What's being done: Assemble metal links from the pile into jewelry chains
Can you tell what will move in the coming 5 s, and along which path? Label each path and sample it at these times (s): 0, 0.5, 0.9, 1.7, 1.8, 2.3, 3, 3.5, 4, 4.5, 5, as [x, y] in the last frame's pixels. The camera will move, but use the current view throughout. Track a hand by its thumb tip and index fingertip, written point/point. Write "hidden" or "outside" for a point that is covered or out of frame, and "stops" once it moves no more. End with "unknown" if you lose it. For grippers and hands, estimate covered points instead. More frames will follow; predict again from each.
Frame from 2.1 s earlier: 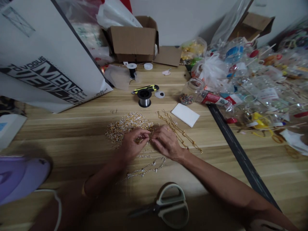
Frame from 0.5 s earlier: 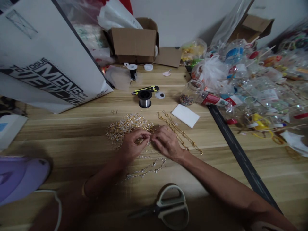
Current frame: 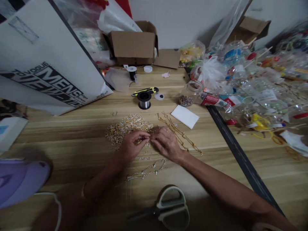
thin clear beading line: [150, 139] [150, 140] [150, 140] [150, 139] [150, 139] [151, 139] [152, 135] [148, 139] [149, 146] [159, 135] [152, 132]
left hand: [148, 139]/[150, 138] [148, 139]/[151, 139] [148, 139]/[150, 139] [149, 140]/[150, 138] [149, 141]/[150, 137] [149, 139]/[149, 135] [149, 139]/[147, 136] [148, 139]/[147, 138] [148, 143]/[150, 145] [150, 144]/[151, 145] [149, 140]/[148, 139]
right hand: [153, 141]/[151, 141] [152, 141]/[150, 141] [152, 142]/[150, 141] [152, 141]/[150, 141] [152, 141]/[150, 140] [152, 141]/[151, 140] [158, 139]/[155, 135] [150, 141]/[149, 140] [152, 152]/[156, 148] [169, 127]/[169, 135] [155, 123]/[157, 122]

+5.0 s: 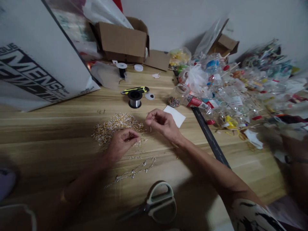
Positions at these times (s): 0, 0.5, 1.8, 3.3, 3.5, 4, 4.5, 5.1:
thin clear beading line: [144, 130] [140, 140] [153, 140] [140, 138] [140, 139] [140, 140] [142, 138] [142, 138]
left hand: [141, 139]/[139, 138] [140, 139]/[139, 138] [141, 139]/[139, 139] [140, 138]/[139, 138] [140, 138]/[139, 138] [136, 138]/[136, 137] [137, 150]/[136, 155] [136, 146]/[134, 151]
right hand: [147, 121]/[149, 121] [143, 142]/[143, 139] [169, 140]/[169, 145] [144, 139]/[140, 139] [143, 140]/[140, 140] [145, 142]/[141, 141] [146, 139]/[143, 138] [146, 139]/[144, 139]

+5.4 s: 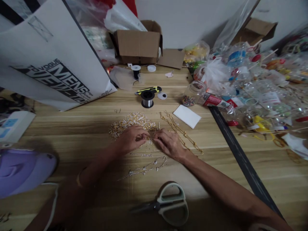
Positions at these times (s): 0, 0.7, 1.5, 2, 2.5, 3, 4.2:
left hand: [147, 139]/[149, 137] [149, 140]/[150, 142] [146, 138]/[145, 141] [138, 140]/[138, 142] [134, 135]/[134, 138] [133, 137]/[133, 141] [135, 136]/[134, 139]

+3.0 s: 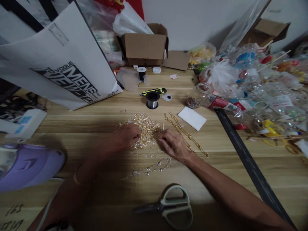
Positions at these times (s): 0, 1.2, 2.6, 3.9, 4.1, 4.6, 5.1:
left hand: [138, 138]/[137, 141] [140, 136]/[139, 140] [139, 137]/[137, 141] [141, 136]/[141, 139] [142, 138]/[142, 142] stops

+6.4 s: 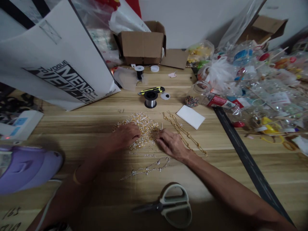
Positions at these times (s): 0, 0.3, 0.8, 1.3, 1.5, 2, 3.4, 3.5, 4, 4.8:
small metal bead: hidden [140, 137] [148, 138] [154, 138] stops
left hand: [139, 136]/[137, 140] [140, 136]/[137, 141] [148, 138]/[147, 139] [155, 139]/[154, 139] [155, 140]/[154, 138] [155, 140]/[154, 139] stops

